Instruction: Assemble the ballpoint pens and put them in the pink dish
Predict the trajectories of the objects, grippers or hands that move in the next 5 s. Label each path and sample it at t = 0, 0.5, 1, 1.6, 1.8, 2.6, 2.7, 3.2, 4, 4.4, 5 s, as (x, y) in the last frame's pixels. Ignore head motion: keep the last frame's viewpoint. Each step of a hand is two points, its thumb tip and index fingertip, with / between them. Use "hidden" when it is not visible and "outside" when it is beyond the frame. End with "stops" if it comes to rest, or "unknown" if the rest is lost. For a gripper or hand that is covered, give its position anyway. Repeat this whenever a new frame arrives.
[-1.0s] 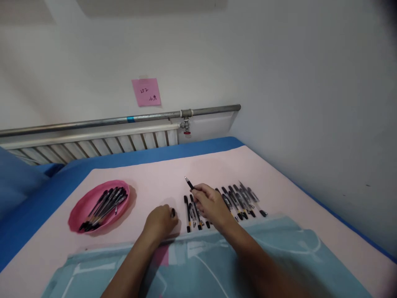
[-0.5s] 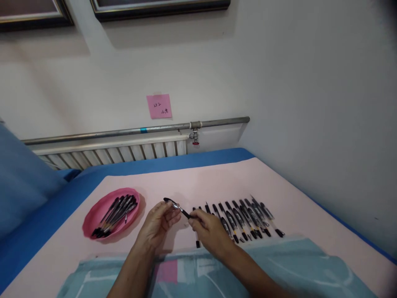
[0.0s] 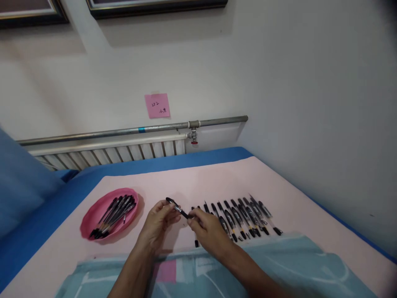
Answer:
black and clear pen cap: (172, 203) (181, 208) (180, 200) hidden hidden hidden hidden hidden hidden hidden hidden
thin black ink refill: (196, 231) (196, 231) (196, 231) (196, 231) (196, 231) (183, 222) (180, 223) (179, 224) (161, 198) stops
clear pen barrel with black grip: hidden hidden hidden hidden hidden (210, 204) (209, 204) (211, 201) (188, 217) stops
left hand: (176, 204)/(173, 204) (187, 210)/(184, 214) (186, 206)/(187, 207) (124, 206)/(126, 204) (128, 202)/(130, 200) (183, 224)/(181, 228) (181, 222)/(179, 226) (182, 218)/(178, 221) (165, 198)/(164, 199) stops
right hand: (191, 219)/(187, 221) (194, 221)/(187, 210) (191, 217)/(185, 206) (190, 219)/(184, 212) (196, 211)/(191, 205) (207, 204)/(202, 199) (205, 205)/(200, 202) (205, 201)/(206, 208) (189, 219)/(185, 225) stops

